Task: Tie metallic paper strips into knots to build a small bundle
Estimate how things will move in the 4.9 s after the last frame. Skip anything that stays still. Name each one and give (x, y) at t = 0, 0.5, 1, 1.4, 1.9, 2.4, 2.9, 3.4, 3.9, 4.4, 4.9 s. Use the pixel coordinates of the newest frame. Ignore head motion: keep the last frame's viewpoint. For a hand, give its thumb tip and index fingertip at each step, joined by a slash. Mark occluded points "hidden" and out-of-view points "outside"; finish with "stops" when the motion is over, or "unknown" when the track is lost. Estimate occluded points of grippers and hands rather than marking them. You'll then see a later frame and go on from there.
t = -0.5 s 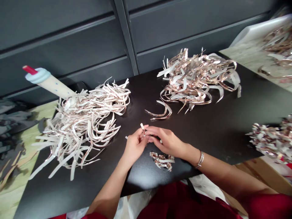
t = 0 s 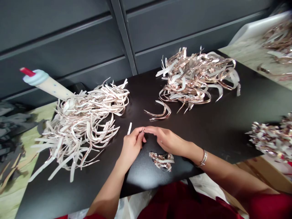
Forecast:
metallic paper strip: (141, 131) (138, 140) (110, 125) (111, 124) hidden hidden hidden hidden hidden hidden hidden
metallic paper strip: (162, 114) (162, 114) (162, 114) (162, 114) (154, 117) (150, 119) (117, 140) (131, 154) (129, 155) (135, 155) (125, 153)
small crumpled bundle of metallic strips: (162, 161) (162, 161) (160, 167) (155, 165) (161, 162) stops
left hand: (143, 133)/(146, 133) (131, 137)/(137, 140) (109, 125)/(112, 123) (111, 126)/(113, 123) (128, 128)/(130, 123) (141, 133)/(144, 145) (147, 134)/(144, 135) (148, 135)/(147, 138) (150, 136)/(148, 139) (152, 137)/(151, 140) (147, 135)/(145, 136)
right hand: (159, 136)/(145, 130) (168, 125)/(158, 116) (163, 185)/(149, 163) (153, 185)/(140, 159) (160, 114)/(158, 116) (156, 126)/(150, 129) (153, 135)/(150, 136) (151, 134)/(151, 138) (154, 133)/(154, 139) (154, 133)/(158, 139) (151, 132)/(152, 133)

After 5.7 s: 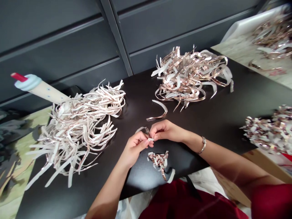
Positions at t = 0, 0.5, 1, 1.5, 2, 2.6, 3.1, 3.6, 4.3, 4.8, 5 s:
metallic paper strip: (145, 130) (145, 116) (141, 126) (136, 130) (136, 132) (141, 135) (146, 130) (144, 133) (143, 132) (140, 131) (138, 132)
left hand: (150, 140)/(147, 145) (147, 140)/(150, 143) (154, 146)/(150, 133) (151, 144)/(144, 137) (148, 140)/(143, 130) (149, 140)/(146, 140) (147, 141)/(148, 144) (147, 140)/(149, 136) (144, 137)/(147, 135) (143, 134)/(145, 128) (141, 134)/(144, 128)
right hand: (152, 139)/(154, 140) (148, 137)/(152, 136) (151, 140)/(153, 143) (150, 138)/(142, 138) (155, 137)/(139, 136) (160, 131)/(155, 130) (146, 140)/(148, 139) (148, 134)/(146, 131) (153, 132)/(145, 125) (153, 135)/(142, 128) (157, 136)/(146, 124)

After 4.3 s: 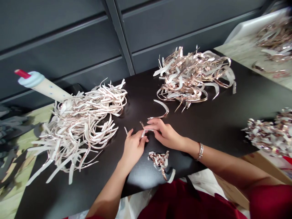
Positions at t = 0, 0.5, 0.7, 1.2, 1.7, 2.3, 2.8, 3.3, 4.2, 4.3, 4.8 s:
metallic paper strip: (144, 131) (141, 130) (139, 131) (138, 130) (116, 124) hidden hidden hidden hidden hidden hidden
metallic paper strip: (167, 111) (167, 111) (167, 111) (167, 111) (167, 111) (167, 111) (157, 115) (153, 112) (115, 137) (116, 137) (123, 151)
metallic paper strip: hidden hidden hidden hidden hidden hidden (160, 113) (158, 117) (162, 120) stops
small crumpled bundle of metallic strips: (160, 161) (160, 161) (160, 161) (160, 161) (161, 168) (159, 161) stops
left hand: (145, 136)/(148, 134) (144, 133)/(146, 127) (142, 133)/(145, 127) (140, 132)/(142, 135) (116, 125)/(116, 121) (126, 126)/(127, 122) (142, 132)/(144, 129) (140, 128)/(142, 136) (145, 133)/(143, 135) (145, 134)/(143, 135) (144, 136)/(147, 137)
right hand: (154, 131)/(146, 125) (155, 134)/(144, 127) (158, 136)/(148, 123) (164, 142)/(146, 132) (155, 155)/(148, 164) (160, 134)/(154, 132) (156, 128)/(157, 130) (157, 129)/(154, 131) (150, 134)/(146, 135) (150, 133)/(147, 136) (150, 134)/(149, 137)

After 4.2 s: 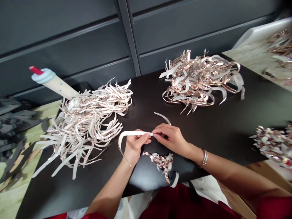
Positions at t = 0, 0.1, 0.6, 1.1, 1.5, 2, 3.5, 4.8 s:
metallic paper strip: (122, 135) (123, 136) (129, 149) (126, 143) (133, 123) (132, 153) (144, 157) (133, 154)
left hand: (150, 134)/(148, 136) (150, 134)/(148, 136) (150, 136)/(152, 138) (140, 129)/(141, 128) (156, 143)/(154, 139) (152, 135)/(154, 140) (154, 138)/(156, 145) (154, 136)/(157, 140)
right hand: (156, 135)/(152, 135) (156, 134)/(153, 136) (155, 135)/(154, 138) (159, 153)/(154, 144) (160, 138)/(158, 139) (157, 135)/(152, 135) (158, 135)/(159, 141) (156, 135)/(158, 138)

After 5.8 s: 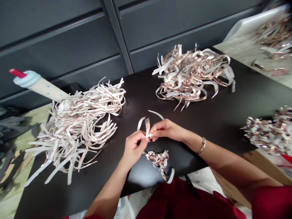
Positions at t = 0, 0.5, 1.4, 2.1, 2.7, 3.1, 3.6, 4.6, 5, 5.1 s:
metallic paper strip: (146, 120) (140, 117) (132, 128) (135, 126) (134, 126) (134, 126) (140, 130) (145, 129) (143, 130) (142, 131)
left hand: (149, 137)/(149, 144) (148, 138)/(150, 145) (150, 140)/(148, 129) (148, 139)/(145, 131) (147, 140)/(143, 134) (144, 133)/(143, 130) (148, 136)/(148, 139) (147, 140)/(149, 135) (150, 138)/(149, 137) (149, 138)/(149, 135)
right hand: (153, 135)/(149, 136) (149, 135)/(151, 139) (151, 135)/(143, 133) (155, 135)/(143, 132) (160, 135)/(144, 131) (158, 137)/(143, 135) (162, 120)/(161, 123) (148, 134)/(147, 137) (149, 135)/(143, 132) (150, 135)/(143, 132)

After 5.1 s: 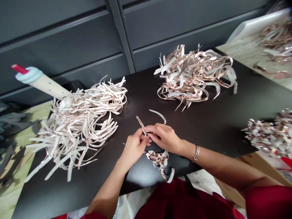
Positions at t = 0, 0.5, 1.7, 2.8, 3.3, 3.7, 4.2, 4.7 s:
metallic paper strip: (144, 130) (140, 129) (138, 127) hidden hidden hidden hidden hidden
metallic paper strip: (164, 120) (164, 120) (164, 120) (164, 120) (164, 120) (161, 116) (143, 113) (119, 125)
small crumpled bundle of metallic strips: (159, 159) (159, 159) (159, 159) (152, 163) (155, 164) (159, 160) stops
left hand: (150, 137)/(150, 134) (147, 135)/(145, 126) (138, 129)/(143, 129) unknown
right hand: (151, 134)/(145, 131) (151, 136)/(142, 130) (163, 132)/(148, 127) (156, 175)/(147, 164) (158, 177)/(145, 155) (158, 131)/(155, 130) (153, 126)/(149, 129) (152, 130)/(149, 131)

